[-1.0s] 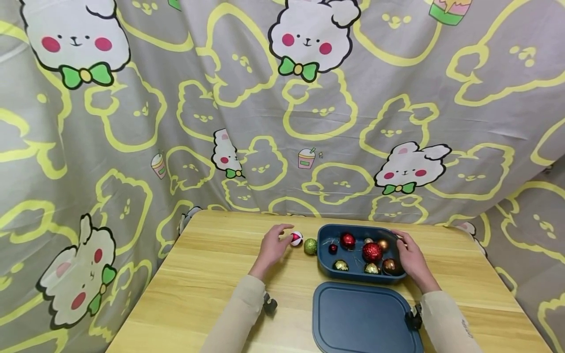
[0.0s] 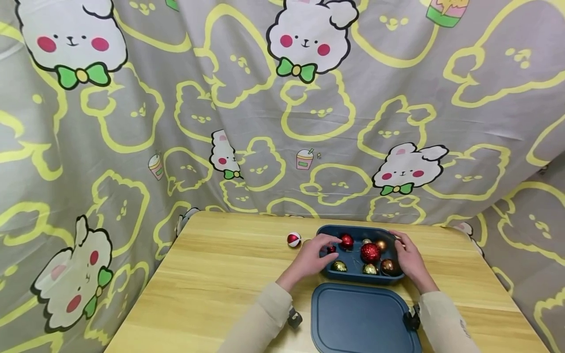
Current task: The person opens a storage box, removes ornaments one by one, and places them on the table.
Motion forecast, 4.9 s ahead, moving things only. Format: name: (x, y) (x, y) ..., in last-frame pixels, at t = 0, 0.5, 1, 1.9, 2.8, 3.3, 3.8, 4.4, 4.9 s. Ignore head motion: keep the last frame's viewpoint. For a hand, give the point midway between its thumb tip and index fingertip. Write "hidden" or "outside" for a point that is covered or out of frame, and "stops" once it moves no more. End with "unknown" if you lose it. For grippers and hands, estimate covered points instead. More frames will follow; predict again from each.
shiny gold ball ornament: (339, 267) (339, 267) (340, 265) (343, 261) (342, 251) (323, 240) (294, 233) (278, 233) (278, 240)
left hand: (341, 250) (349, 263) (349, 268) (350, 262) (347, 251) (327, 240) (296, 230) (279, 231) (279, 236)

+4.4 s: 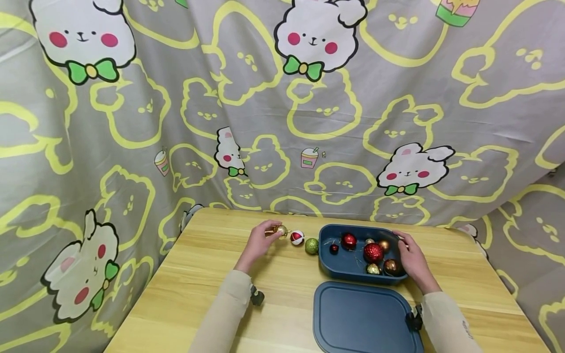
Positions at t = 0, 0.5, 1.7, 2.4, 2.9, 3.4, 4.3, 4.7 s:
red and white ball ornament: (298, 238) (298, 238) (298, 238) (295, 230) stops
shiny gold ball ornament: (282, 231) (282, 238) (285, 241) (288, 242) stops
small dark red ball ornament: (335, 248) (335, 248) (335, 248) (335, 248) (335, 248) (335, 249) (341, 253) (344, 255)
left hand: (282, 229) (282, 234) (282, 233) (329, 237) (345, 246) (341, 250) (345, 258) (350, 260)

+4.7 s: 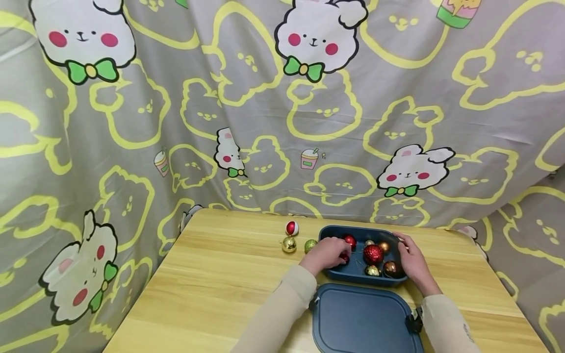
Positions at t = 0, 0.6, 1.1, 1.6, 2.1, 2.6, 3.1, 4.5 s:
small dark red ball ornament: (344, 257) (351, 252) (354, 247) (352, 243) (343, 239) (318, 233) (303, 232) (276, 236)
left hand: (350, 262) (358, 257) (359, 250) (355, 246) (346, 242) (322, 236) (305, 234) (278, 238)

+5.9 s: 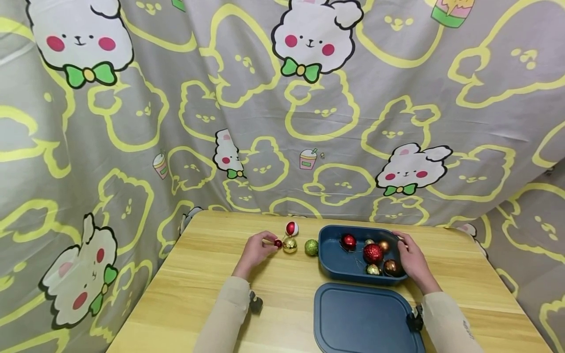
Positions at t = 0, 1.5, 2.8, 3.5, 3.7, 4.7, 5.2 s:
large textured red ball ornament: (373, 254) (373, 254) (374, 255) (374, 254) (373, 253) (358, 244) (349, 239)
left hand: (277, 246) (346, 243) (385, 257) (385, 255) (385, 255) (367, 246) (357, 240)

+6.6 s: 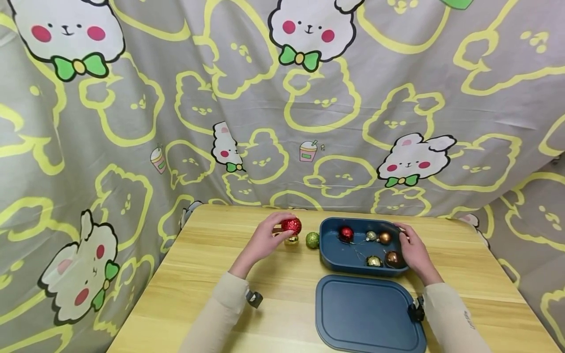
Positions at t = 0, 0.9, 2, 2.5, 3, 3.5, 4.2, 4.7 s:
large textured red ball ornament: (290, 226) (268, 227) (265, 232) stops
left hand: (295, 226) (271, 227) (267, 231) (268, 232) (268, 233) (265, 229) (302, 219) (339, 225)

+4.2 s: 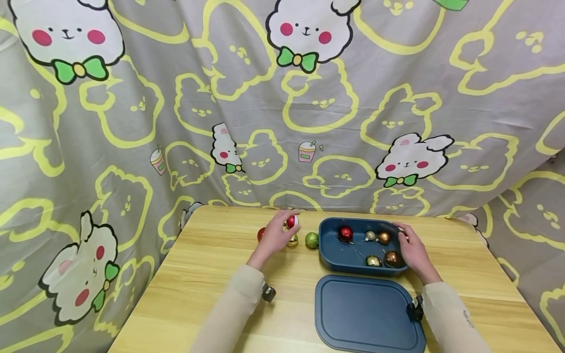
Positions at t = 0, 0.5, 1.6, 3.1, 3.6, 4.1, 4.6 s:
medium shiny red ball ornament: (345, 234) (345, 234) (347, 238) (353, 235) (349, 229) (335, 223) (317, 223)
left hand: (301, 220) (338, 225) (353, 241) (357, 236) (353, 231) (338, 224) (320, 225)

